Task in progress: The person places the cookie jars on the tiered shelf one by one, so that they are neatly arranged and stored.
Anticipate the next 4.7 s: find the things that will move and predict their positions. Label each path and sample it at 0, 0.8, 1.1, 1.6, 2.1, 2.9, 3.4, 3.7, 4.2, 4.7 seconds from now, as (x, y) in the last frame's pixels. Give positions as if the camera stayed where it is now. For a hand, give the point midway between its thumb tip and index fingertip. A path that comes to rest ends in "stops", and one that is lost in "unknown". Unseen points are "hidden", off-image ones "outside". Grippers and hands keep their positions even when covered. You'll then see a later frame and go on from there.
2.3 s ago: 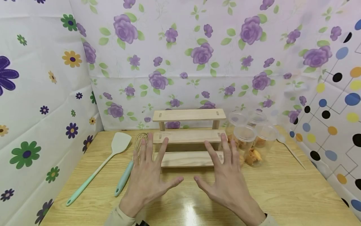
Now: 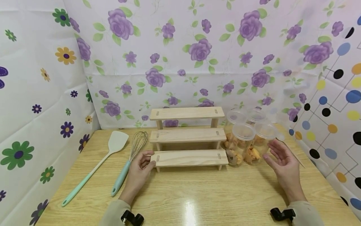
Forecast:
tall clear jar with orange cookies: (259, 144) (259, 143) (259, 143) (262, 142) (267, 137) (282, 119) (274, 100) (265, 94) (236, 87) (207, 88)
right hand: (264, 148) (255, 148) (254, 148) (257, 148) (262, 145) (275, 128) (266, 112) (259, 105) (231, 99) (205, 97)

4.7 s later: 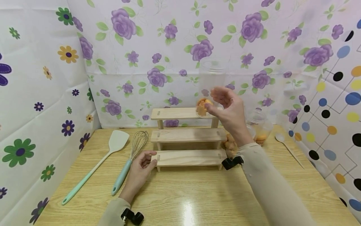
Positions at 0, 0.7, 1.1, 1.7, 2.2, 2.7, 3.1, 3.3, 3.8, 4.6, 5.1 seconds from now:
tall clear jar with orange cookies: (209, 89) (178, 90) (166, 89) (162, 92) stops
right hand: (207, 97) (178, 97) (167, 95) (163, 98) (163, 99) (168, 95) (178, 88) (189, 86) (234, 91) (262, 121) (254, 141)

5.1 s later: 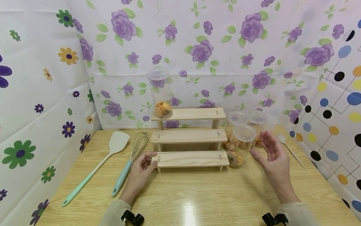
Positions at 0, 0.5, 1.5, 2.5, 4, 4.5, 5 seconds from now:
tall clear jar with chocolate-dotted cookies: (240, 146) (240, 146) (241, 146) (249, 129) (208, 96) (195, 94) (190, 92)
right hand: (254, 142) (243, 151) (235, 151) (242, 136) (205, 102) (193, 99) (188, 98)

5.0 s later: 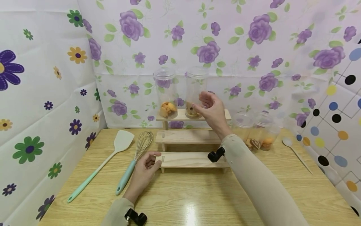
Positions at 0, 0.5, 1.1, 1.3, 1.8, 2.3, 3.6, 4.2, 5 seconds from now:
right hand: (194, 99) (193, 99) (201, 97) (209, 97) (229, 109) (243, 118) (282, 125) (271, 135) (263, 138)

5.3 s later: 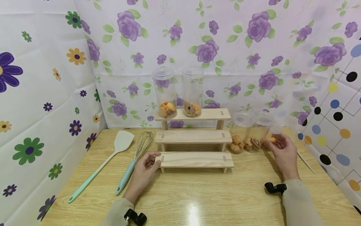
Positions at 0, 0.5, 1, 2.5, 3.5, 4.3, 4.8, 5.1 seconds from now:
short clear jar with orange cookies: (273, 136) (283, 132) (295, 120) (241, 110) (216, 102) stops
right hand: (265, 137) (275, 133) (286, 122) (236, 113) (212, 103) (219, 97) (242, 100) (261, 105)

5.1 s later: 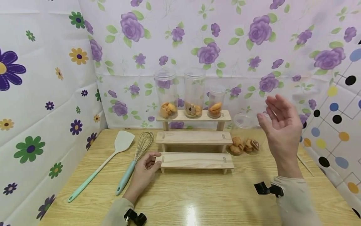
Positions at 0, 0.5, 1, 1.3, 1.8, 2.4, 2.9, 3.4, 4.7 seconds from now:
tall clear jar with brown swirl cookies: (257, 135) (257, 135) (257, 135) (257, 135) (257, 135) (258, 133) (258, 133) (261, 132) (287, 106)
right hand: (262, 107) (281, 113) (281, 118) (275, 123) (263, 131) (254, 135) (253, 135) (258, 133) (276, 116)

